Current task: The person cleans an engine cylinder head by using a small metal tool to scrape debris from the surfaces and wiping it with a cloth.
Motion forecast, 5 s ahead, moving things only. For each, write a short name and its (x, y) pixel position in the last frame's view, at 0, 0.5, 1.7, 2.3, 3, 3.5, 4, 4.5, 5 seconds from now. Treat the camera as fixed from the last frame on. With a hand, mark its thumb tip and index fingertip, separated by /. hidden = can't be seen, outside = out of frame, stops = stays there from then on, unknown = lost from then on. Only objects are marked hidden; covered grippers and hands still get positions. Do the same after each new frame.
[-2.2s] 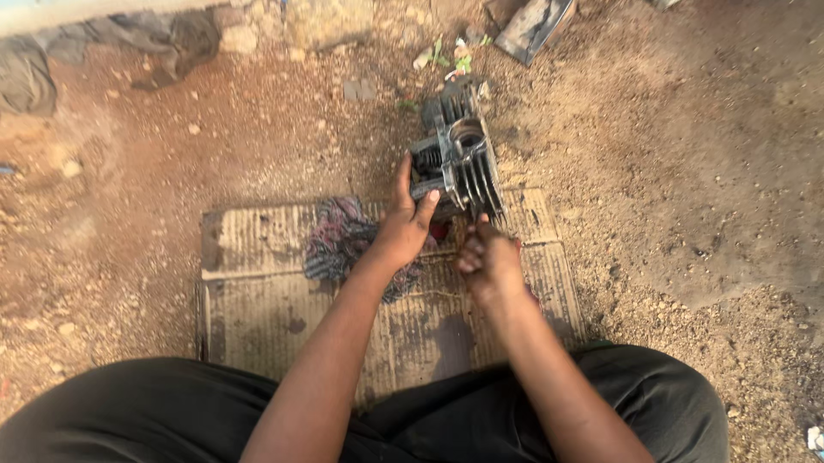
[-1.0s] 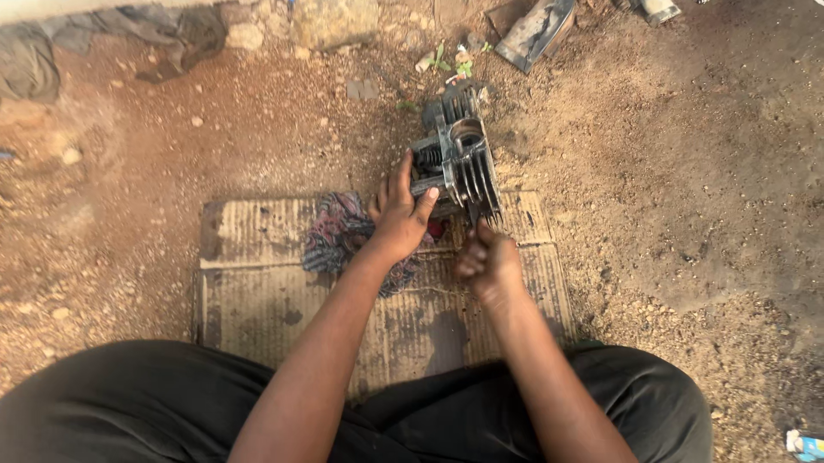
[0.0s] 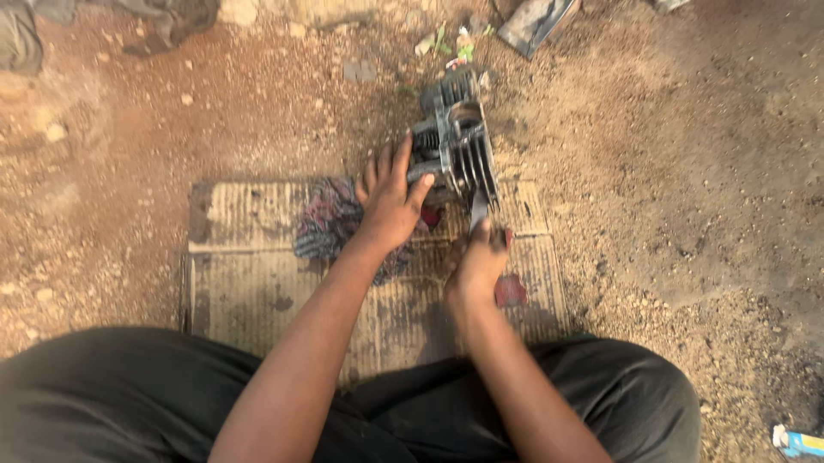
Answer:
finned metal engine cylinder head: (455, 141) (450, 137) (471, 158) (466, 153) (474, 163) (464, 172) (472, 195) (460, 187) (455, 169)
small flat metal scraper blade: (479, 211) (562, 187) (526, 185) (537, 188) (522, 194) (533, 178) (556, 184) (544, 171) (523, 172)
left hand: (430, 177)/(406, 135) (431, 165)/(387, 128) (457, 146)/(425, 132) (432, 167)/(425, 143) (477, 147)/(409, 103) (400, 171)/(393, 127) (413, 199)/(415, 174) (409, 199)/(402, 173) (390, 166)/(390, 153)
right hand: (485, 226)/(476, 239) (562, 201)/(549, 187) (526, 198)/(510, 190) (540, 200)/(533, 190) (521, 204)/(507, 206) (532, 197)/(513, 191) (553, 195)/(534, 194) (541, 186)/(527, 179) (528, 184)/(518, 195)

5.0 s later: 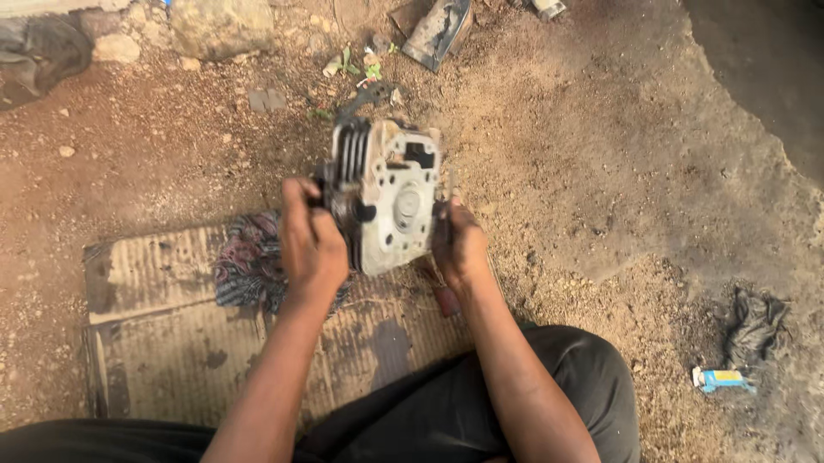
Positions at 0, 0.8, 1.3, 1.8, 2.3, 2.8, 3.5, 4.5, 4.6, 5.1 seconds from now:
finned metal engine cylinder head: (384, 195) (371, 171) (380, 171) (371, 174) (380, 169) (395, 167) stops
small flat metal scraper blade: (451, 188) (447, 182) (475, 198) (414, 230) (418, 223) (422, 227) (426, 224) (420, 221) (427, 231) (414, 226)
left hand: (315, 204)/(313, 189) (368, 218)/(335, 186) (371, 215)/(319, 153) (359, 229)/(308, 150) (368, 223)/(328, 157) (374, 229)/(352, 157) stops
right hand: (457, 199)/(449, 211) (453, 195)/(435, 203) (484, 225)/(474, 229) (429, 242)/(432, 248) (425, 238)/(434, 238) (426, 231)/(432, 241) (435, 221)/(434, 239) (430, 215)/(418, 242) (432, 215)/(419, 240) (419, 220)/(419, 234)

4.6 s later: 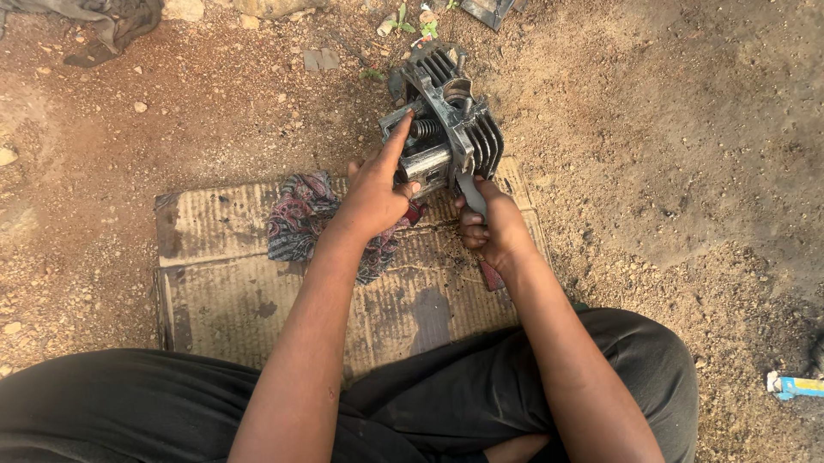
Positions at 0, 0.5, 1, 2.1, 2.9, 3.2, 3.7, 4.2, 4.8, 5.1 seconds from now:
finned metal engine cylinder head: (444, 122) (442, 121) (443, 122) (435, 123) (452, 125) (449, 122) (451, 122) (445, 119) (467, 122) (487, 140)
small flat metal scraper blade: (471, 194) (458, 187) (459, 180) (463, 182) (463, 188) (458, 185) (461, 185) (464, 176) (456, 186) (471, 185)
left hand: (419, 189)/(406, 114) (418, 190)/(404, 116) (415, 191)/(402, 119) (430, 184)/(363, 108) (432, 172)/(384, 82) (432, 172)/(383, 84) (437, 173)/(383, 84) (433, 172)/(382, 93) (475, 160)/(434, 64) (518, 170)/(483, 91)
right hand: (478, 178)/(463, 203) (464, 182)/(463, 196) (465, 183)/(465, 192) (466, 183)/(462, 202) (473, 197)/(464, 207) (462, 182)/(458, 196) (464, 178)/(462, 202) (466, 178)/(463, 202) (464, 178)/(461, 198) (477, 187)/(472, 207)

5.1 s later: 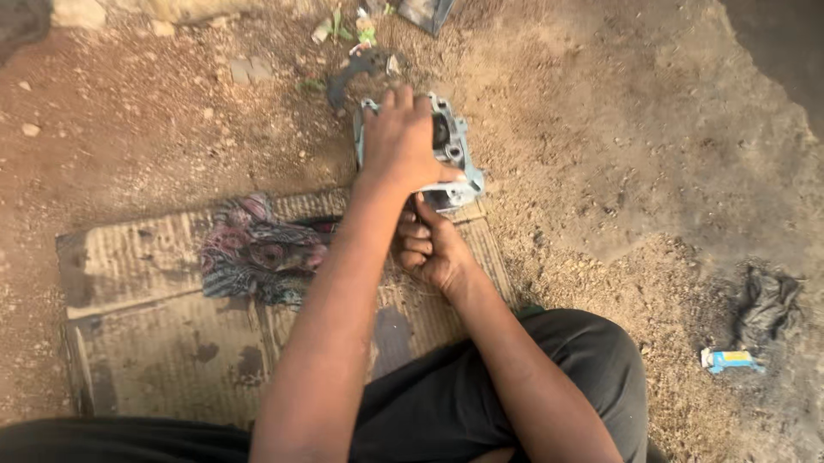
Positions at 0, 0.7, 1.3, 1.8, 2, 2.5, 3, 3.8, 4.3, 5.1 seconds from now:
finned metal engine cylinder head: (427, 152) (427, 151) (407, 135) (413, 132) (407, 140) (341, 162) (297, 160) (312, 155) (306, 157) (306, 158)
small flat metal scraper blade: (416, 198) (411, 196) (454, 218) (484, 174) (477, 183) (458, 178) (441, 192) (402, 206) (358, 234) (353, 222)
left hand: (461, 182)/(419, 102) (454, 169)/(407, 96) (437, 161)/(398, 72) (444, 163)/(414, 83) (441, 185)/(409, 104) (371, 214)/(267, 175) (290, 181)/(221, 165) (291, 161)/(223, 157) (291, 183)/(232, 170) (294, 186)/(232, 172)
right hand: (422, 200)/(418, 221) (418, 192)/(420, 216) (456, 238)/(440, 254) (478, 182)/(464, 189) (473, 186)/(458, 189) (462, 175)/(456, 202) (440, 196)/(426, 219) (417, 210)/(411, 230) (370, 233)/(377, 229) (361, 230)/(363, 217)

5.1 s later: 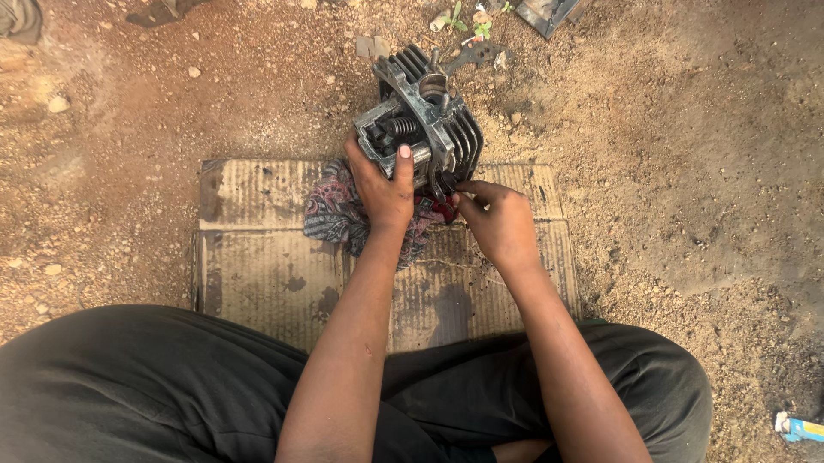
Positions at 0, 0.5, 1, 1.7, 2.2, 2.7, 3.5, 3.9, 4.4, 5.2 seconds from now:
small flat metal scraper blade: (451, 188) (444, 184) (449, 183) (450, 182) (450, 178) (455, 187) (468, 185) (447, 192) stops
right hand: (457, 195)/(460, 185) (451, 195)/(454, 186) (456, 190)/(462, 186) (458, 190)/(457, 184) (459, 192)/(459, 178) (454, 190)/(456, 184) (469, 190)/(471, 185) (455, 200)/(456, 213) (449, 206)/(452, 201) (450, 202)/(456, 205)

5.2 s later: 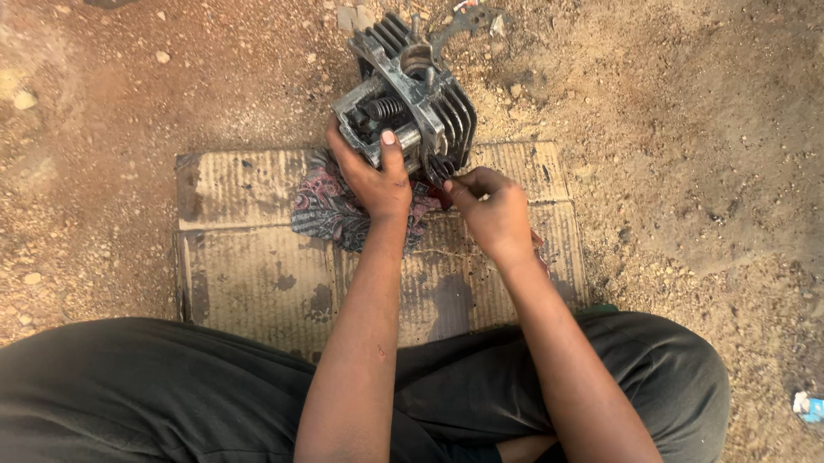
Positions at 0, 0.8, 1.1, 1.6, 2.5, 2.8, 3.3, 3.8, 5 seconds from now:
right hand: (449, 186)/(456, 188) (441, 184)/(450, 182) (442, 183)/(447, 184) (444, 179)/(448, 179) (443, 186)/(445, 180) (451, 191)/(449, 201) (444, 182)/(448, 186) (442, 175)/(444, 185) (440, 181)/(449, 170)

